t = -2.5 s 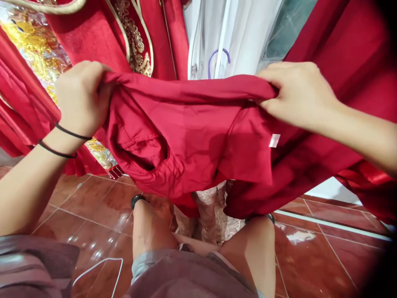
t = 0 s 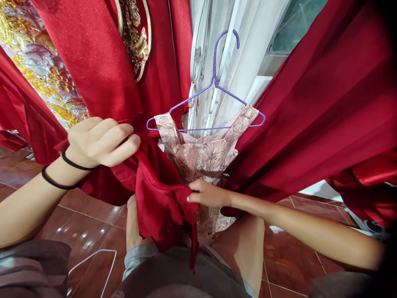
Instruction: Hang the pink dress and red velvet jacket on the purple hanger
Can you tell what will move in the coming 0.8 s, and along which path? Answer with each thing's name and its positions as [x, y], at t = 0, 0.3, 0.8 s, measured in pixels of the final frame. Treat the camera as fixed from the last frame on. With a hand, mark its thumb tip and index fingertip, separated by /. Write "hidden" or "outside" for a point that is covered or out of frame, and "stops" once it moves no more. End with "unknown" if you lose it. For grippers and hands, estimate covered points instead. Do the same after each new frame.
red velvet jacket: [158, 195] [184, 164] [203, 150]
left hand: [129, 131]/[128, 140] [136, 122]/[128, 116] [155, 125]/[151, 126]
right hand: [189, 198]/[198, 199] [225, 137]/[229, 143] [275, 92]/[270, 88]

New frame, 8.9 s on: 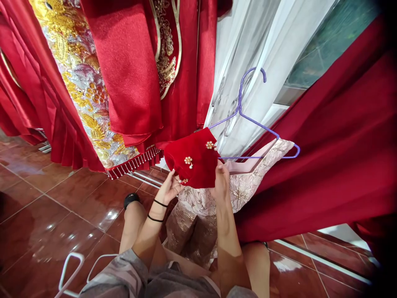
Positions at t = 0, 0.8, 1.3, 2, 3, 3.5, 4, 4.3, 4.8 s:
red velvet jacket: [192, 159] [178, 157] [177, 163] [176, 175] [183, 177] [175, 170] [178, 165] [181, 164] [187, 159]
left hand: [176, 171]/[184, 170] [155, 178]/[154, 178] [164, 203]/[163, 204] [188, 226]/[188, 221] [200, 140]/[195, 131] [190, 142]/[193, 134] [189, 137]/[194, 130] [198, 139]/[199, 128] [225, 136]/[218, 124]
right hand: [205, 164]/[199, 161] [198, 129]/[196, 128] [199, 128]/[194, 127] [193, 130]/[192, 128] [274, 169]/[273, 161] [214, 149]/[210, 147] [215, 144]/[213, 149] [212, 146]/[216, 154] unknown

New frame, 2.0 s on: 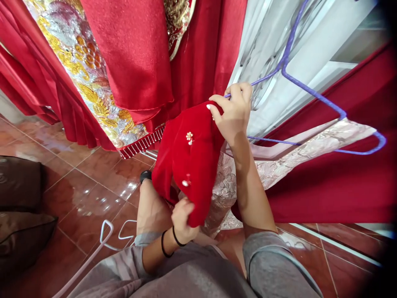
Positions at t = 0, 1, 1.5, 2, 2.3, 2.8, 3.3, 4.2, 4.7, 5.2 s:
purple wire hanger: [283, 70] [278, 71] [279, 72] [282, 72] [286, 71] [287, 71] [288, 70] [271, 74] stops
pink floral dress: [225, 186] [225, 186] [225, 186] [225, 186] [225, 186] [225, 186] [225, 186] [237, 191] [230, 200] [230, 205]
red velvet jacket: [188, 157] [195, 160] [187, 152] [190, 147] [193, 145] [201, 140] [250, 127] [214, 131] [221, 133] [218, 137]
left hand: [200, 207]/[200, 202] [217, 117]/[211, 105] [205, 120]/[209, 110] [204, 113]/[210, 104] [216, 115]/[217, 101] [253, 110]/[244, 95] [257, 114]/[250, 83] [313, 128]/[300, 137] [301, 132]/[291, 137] unknown
right hand: [209, 104]/[208, 102] [317, 153]/[316, 143] [235, 128]/[230, 125] [235, 122]/[232, 128] [232, 124]/[237, 134] unknown

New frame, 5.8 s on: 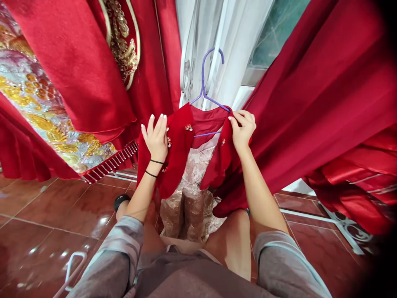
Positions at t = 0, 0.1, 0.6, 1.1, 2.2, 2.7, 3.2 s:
red velvet jacket: [183, 147] [184, 147] [192, 148] [195, 143] [192, 143] [195, 145] [195, 144]
left hand: [166, 129]/[166, 118] [167, 134]/[167, 124] [187, 146]/[174, 134] [191, 154]/[192, 148] [174, 158]/[154, 149] [185, 151]/[177, 132] [169, 141]/[168, 127]
right hand: [229, 115]/[230, 111] [229, 107]/[226, 108] [206, 139]/[223, 124] [215, 135]/[216, 123] [213, 148]/[225, 135] [214, 171]/[211, 164] [205, 186]/[220, 165]

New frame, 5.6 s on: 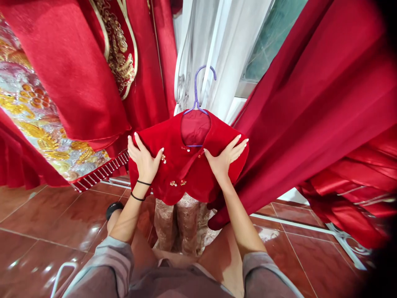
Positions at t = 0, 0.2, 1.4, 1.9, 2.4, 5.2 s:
pink floral dress: [183, 219] [183, 219] [183, 219] [185, 202] [180, 212] [181, 196]
red velvet jacket: [189, 161] [184, 157] hidden hidden [248, 270] [248, 270]
left hand: [163, 149]/[136, 133] [140, 142]/[140, 128] unknown
right hand: [206, 148]/[240, 136] [227, 141]/[232, 130] unknown

